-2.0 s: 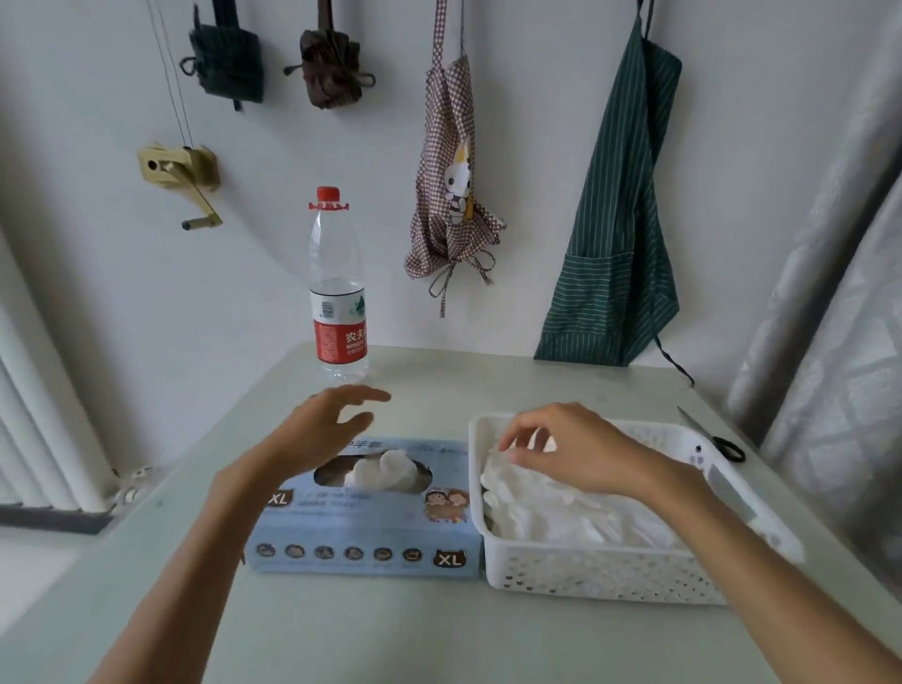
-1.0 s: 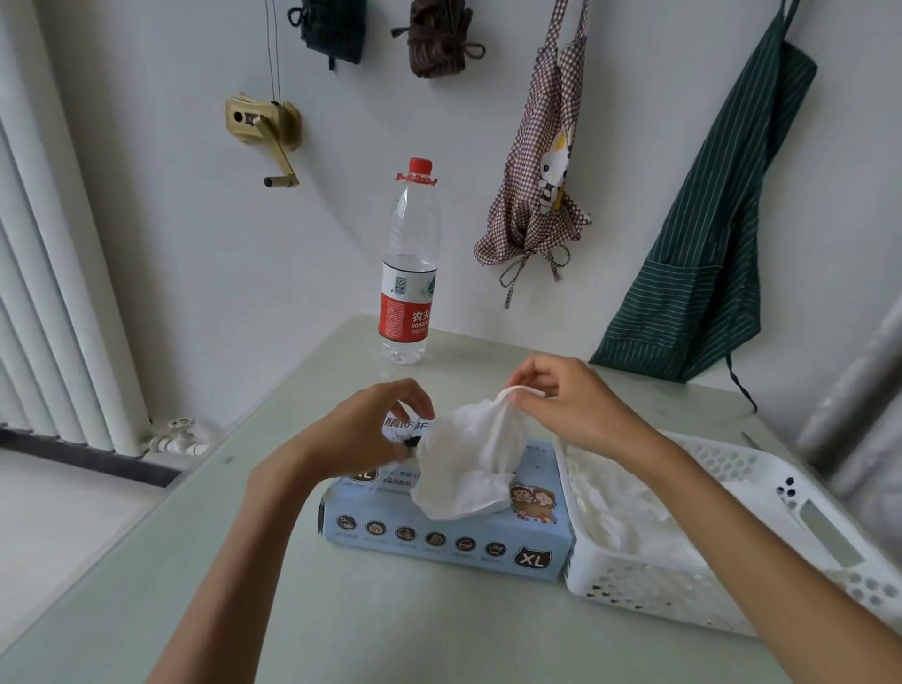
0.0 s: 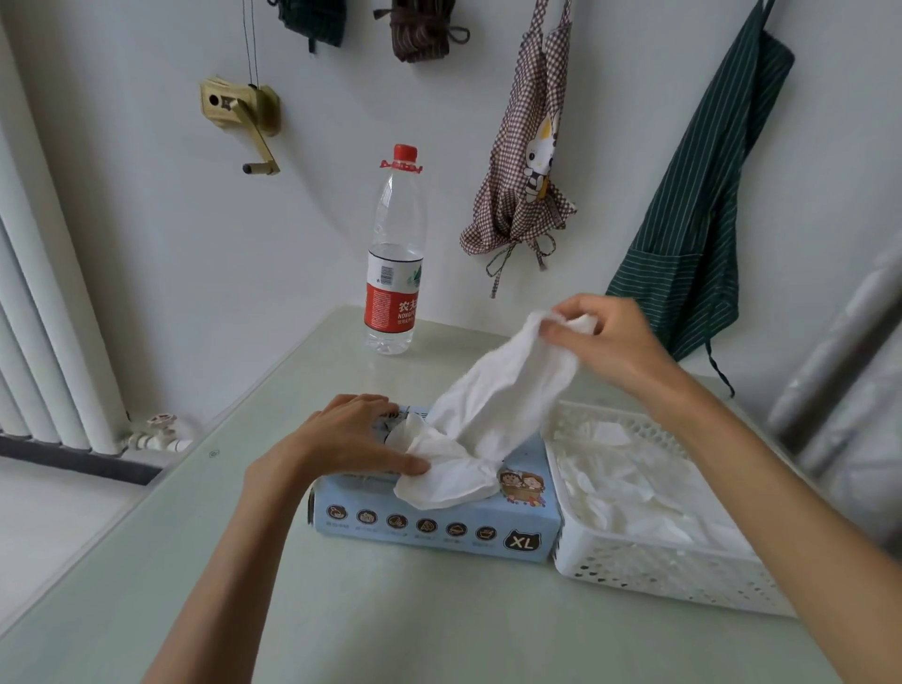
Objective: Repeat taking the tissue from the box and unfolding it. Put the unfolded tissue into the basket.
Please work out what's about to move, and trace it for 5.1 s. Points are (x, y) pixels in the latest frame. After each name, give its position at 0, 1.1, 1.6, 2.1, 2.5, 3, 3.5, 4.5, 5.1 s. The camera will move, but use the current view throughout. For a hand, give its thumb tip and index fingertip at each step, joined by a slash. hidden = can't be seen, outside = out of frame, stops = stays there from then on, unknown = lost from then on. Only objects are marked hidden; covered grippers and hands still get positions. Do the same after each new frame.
white disposable glove (tissue): (510, 388) (752, 416) (753, 378) (681, 424) (682, 479) (680, 491) (698, 494) stops
white disposable glove (tissue): hidden (526, 474) (526, 474) (526, 474) (526, 474) (526, 474) (526, 474) (446, 466) (510, 432)
left hand: (429, 462)/(401, 400) (692, 350)/(686, 343) (665, 326)/(656, 352) (629, 347)/(611, 342) (655, 418)/(647, 404) (664, 533)/(646, 443) (668, 500)/(642, 424) (395, 449)/(403, 400) (467, 430)/(457, 404)
right hand: (537, 317)/(540, 319) (787, 394)/(732, 374) (847, 291)/(824, 297) (771, 366)/(753, 379) (766, 437)/(765, 435) (696, 525)/(674, 459) (726, 514)/(700, 446) (427, 489)/(427, 456) (535, 375)/(504, 380)

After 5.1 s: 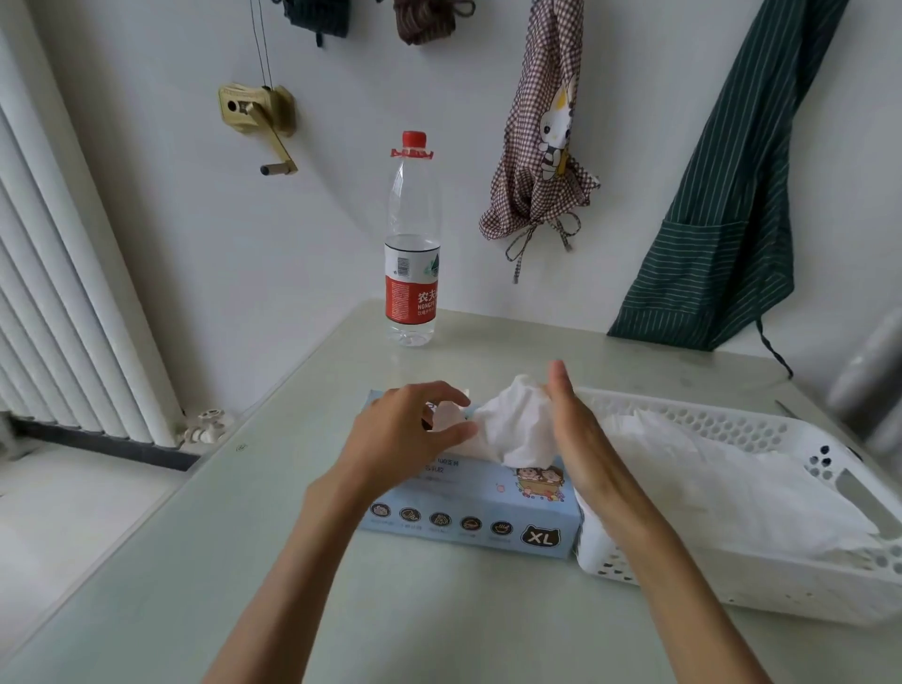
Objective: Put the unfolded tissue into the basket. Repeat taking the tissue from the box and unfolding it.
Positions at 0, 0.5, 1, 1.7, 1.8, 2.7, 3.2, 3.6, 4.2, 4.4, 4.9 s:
white disposable glove (tissue): (514, 423) (560, 387) (638, 410) outside outside (750, 481) (748, 496) (712, 489) stops
white disposable glove (tissue): hidden hidden (491, 440) (491, 440) (491, 440) (491, 440) (491, 440) (491, 440) (459, 422) (478, 420) (459, 416)
left hand: (479, 421)/(470, 394) (444, 431)/(432, 379) (484, 399)/(463, 345) (738, 354)/(733, 378) (703, 342)/(707, 365) (681, 396)/(682, 374) (686, 532)/(664, 436) (518, 432)/(517, 385) (452, 475)/(436, 409) (455, 462)/(433, 394) (444, 394)/(443, 393)
right hand: (546, 362)/(517, 368) (612, 342)/(606, 356) (637, 350)/(633, 340) outside outside (814, 453)/(812, 417) (743, 536)/(713, 469) (672, 441)/(663, 432) (486, 400)/(479, 399) (502, 383)/(490, 393) (437, 454)/(496, 402)

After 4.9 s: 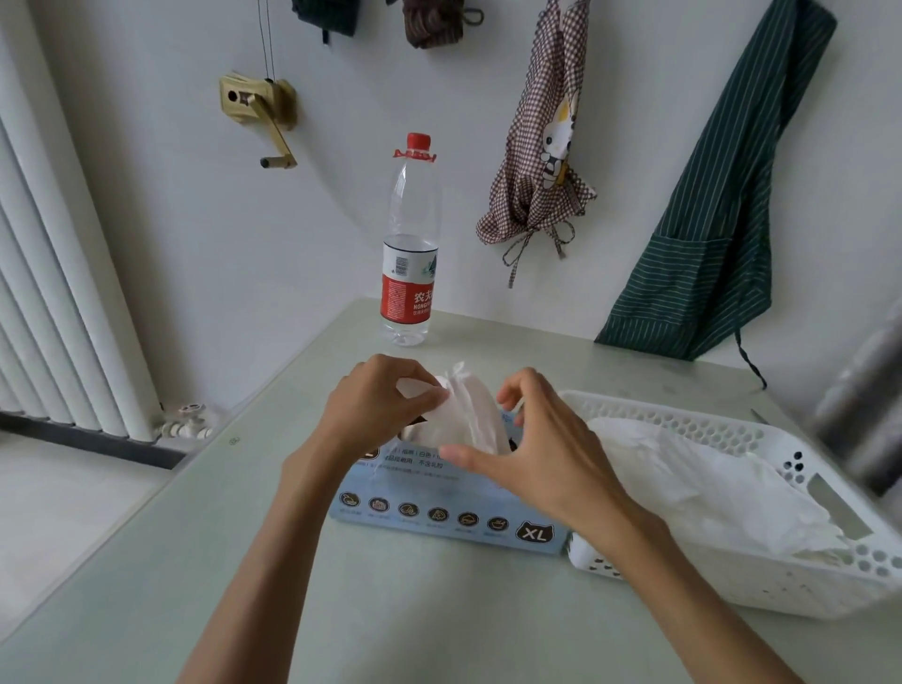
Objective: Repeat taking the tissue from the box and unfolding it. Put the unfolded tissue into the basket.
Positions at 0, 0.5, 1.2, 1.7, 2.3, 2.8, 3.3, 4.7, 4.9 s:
white disposable glove (tissue): (462, 413) (466, 414) (502, 403) (574, 364) (623, 324) (785, 441) (800, 415) (733, 437) (737, 418)
left hand: (445, 392)/(443, 391) (474, 387)/(465, 374) (469, 404)/(443, 408) (455, 431)/(429, 407) (459, 372)/(445, 341) (724, 387)/(710, 393) (674, 355)/(690, 389) (647, 358)/(654, 367) (641, 346)/(655, 358)
right hand: (441, 449)/(498, 400) (493, 399)/(488, 387) (514, 382)/(513, 387) (630, 298)/(620, 306) (662, 274)/(650, 297) (808, 325)/(796, 327) (881, 303)/(849, 320) (815, 387)/(794, 399) (823, 349)/(813, 381)

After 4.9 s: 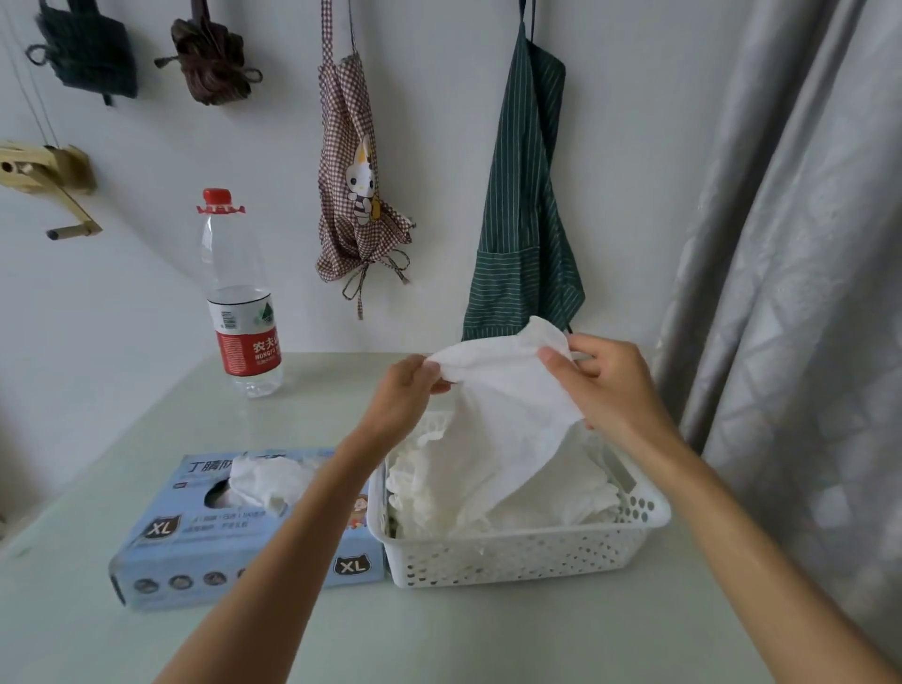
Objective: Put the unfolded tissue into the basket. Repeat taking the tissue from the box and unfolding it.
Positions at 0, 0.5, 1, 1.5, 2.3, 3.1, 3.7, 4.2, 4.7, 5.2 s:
white disposable glove (tissue): (500, 416) (294, 378) (501, 465) (505, 479) (503, 473) (488, 484) stops
white disposable glove (tissue): (271, 481) (271, 481) (271, 481) (271, 481) (271, 481) (258, 482) (270, 466) (302, 453) (307, 444) (284, 437)
left hand: (433, 364)/(451, 372) (221, 295)/(243, 320) (460, 403)/(461, 409) (491, 423)/(493, 412) (449, 519)/(448, 507) (250, 462)/(250, 459) (255, 445)/(262, 449) (296, 456)/(302, 434) (277, 461)/(278, 454) (247, 408)/(259, 405)
right hand: (540, 346)/(549, 372) (360, 285)/(356, 307) (571, 431)/(586, 459) (570, 443)/(562, 417) (577, 506)/(560, 486) (264, 489)/(287, 453) (343, 424)/(325, 428) (332, 427)/(339, 430) (377, 399)/(365, 405) (359, 373)/(352, 384)

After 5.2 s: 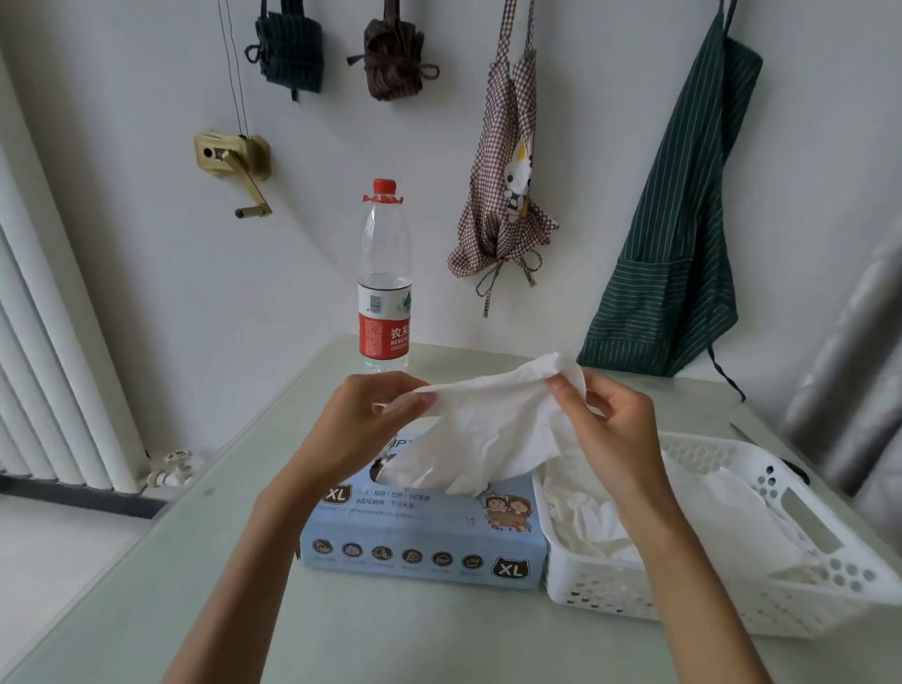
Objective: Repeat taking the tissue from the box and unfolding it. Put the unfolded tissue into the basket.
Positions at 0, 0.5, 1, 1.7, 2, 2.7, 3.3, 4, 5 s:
white disposable glove (tissue): (479, 427) (563, 372) (623, 373) (666, 490) (663, 500) (678, 504) (690, 517) stops
white disposable glove (tissue): hidden (435, 476) (435, 476) (435, 476) (435, 476) (435, 476) (421, 478) (406, 479) (424, 448)
left hand: (431, 392)/(440, 391) (479, 320)/(492, 338) (516, 305)/(531, 312) (613, 413)/(611, 411) (623, 430)/(624, 409) (651, 542)/(631, 439) (544, 447)/(549, 437) (406, 516)/(390, 442) (433, 406)/(423, 387)
right hand: (551, 372)/(541, 383) (627, 253)/(616, 262) (686, 266)/(671, 283) (750, 440)/(755, 456) (745, 459)/(756, 440) (704, 547)/(683, 466) (701, 483)/(682, 455) (424, 461)/(416, 454) (440, 385)/(440, 382)

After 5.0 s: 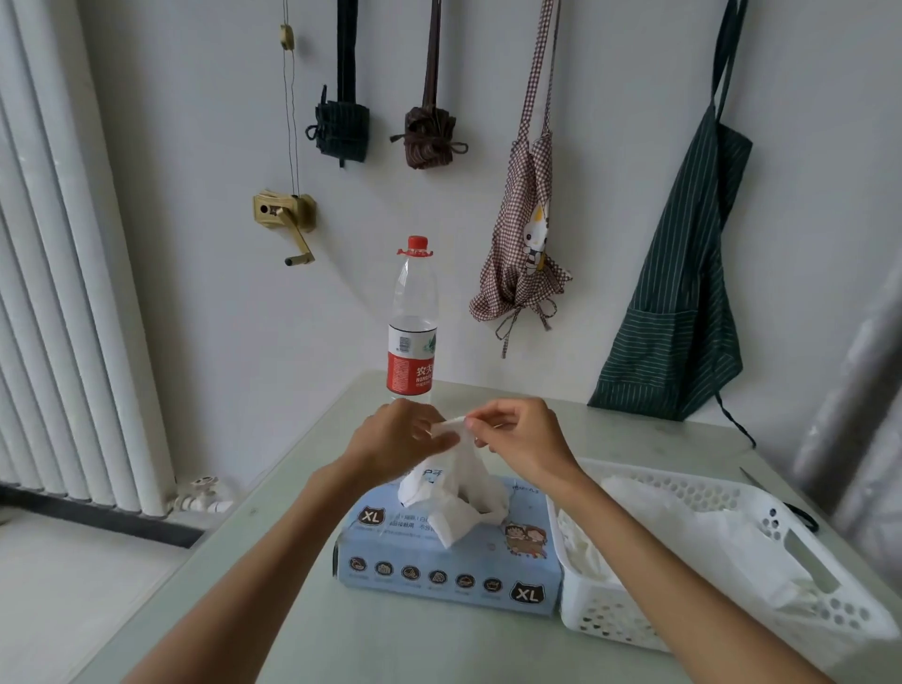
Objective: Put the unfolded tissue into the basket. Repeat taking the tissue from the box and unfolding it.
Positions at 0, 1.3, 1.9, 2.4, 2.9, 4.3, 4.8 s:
white disposable glove (tissue): (451, 477) (469, 435) (572, 484) (601, 475) (638, 421) (678, 542) (678, 542)
left hand: (460, 439)/(450, 421) (464, 368)/(475, 375) (610, 472)/(589, 412) (568, 425)/(567, 421) (552, 371)/(566, 373) (645, 519)/(619, 496) (657, 505)/(664, 486)
right hand: (466, 420)/(466, 417) (520, 408)/(521, 396) (593, 422)/(589, 419) (660, 405)/(649, 398) (703, 327)/(695, 344) (716, 528)/(704, 494) (738, 530)/(703, 492)

